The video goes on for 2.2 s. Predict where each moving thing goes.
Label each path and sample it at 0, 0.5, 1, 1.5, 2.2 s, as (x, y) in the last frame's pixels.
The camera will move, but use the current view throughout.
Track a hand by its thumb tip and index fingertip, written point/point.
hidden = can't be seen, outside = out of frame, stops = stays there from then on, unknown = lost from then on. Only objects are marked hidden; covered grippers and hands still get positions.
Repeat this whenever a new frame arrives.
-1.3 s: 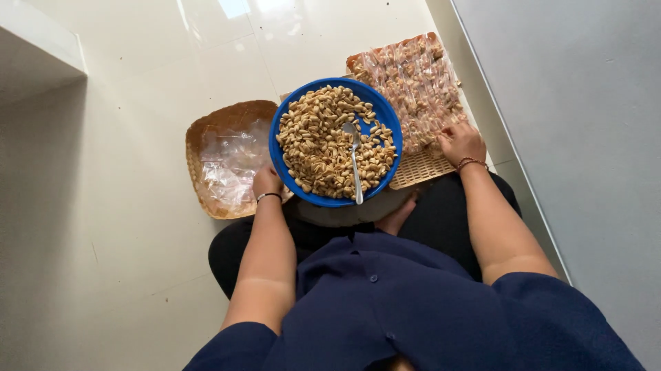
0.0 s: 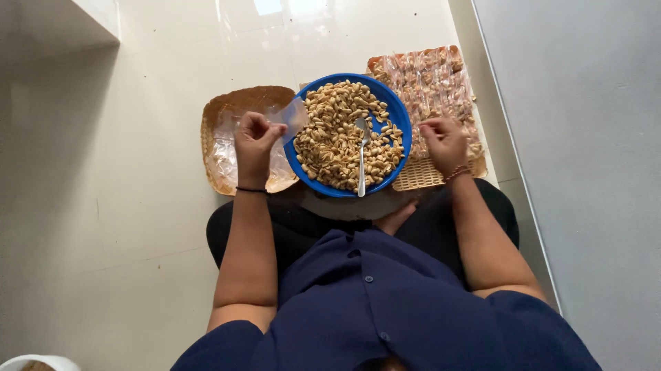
small clear plastic bag: (290, 118) (348, 135) (354, 147) (336, 148) (320, 147)
metal spoon: (362, 157) (362, 157) (362, 157) (362, 157) (389, 130)
left hand: (284, 125)/(267, 128) (345, 147)/(324, 123) (374, 157)/(364, 147) (356, 143)/(345, 141) (337, 140)/(329, 140)
right hand: (421, 125)/(420, 123) (371, 134)/(369, 130) (369, 149)/(359, 137) (379, 161)/(368, 154) (408, 124)/(400, 128)

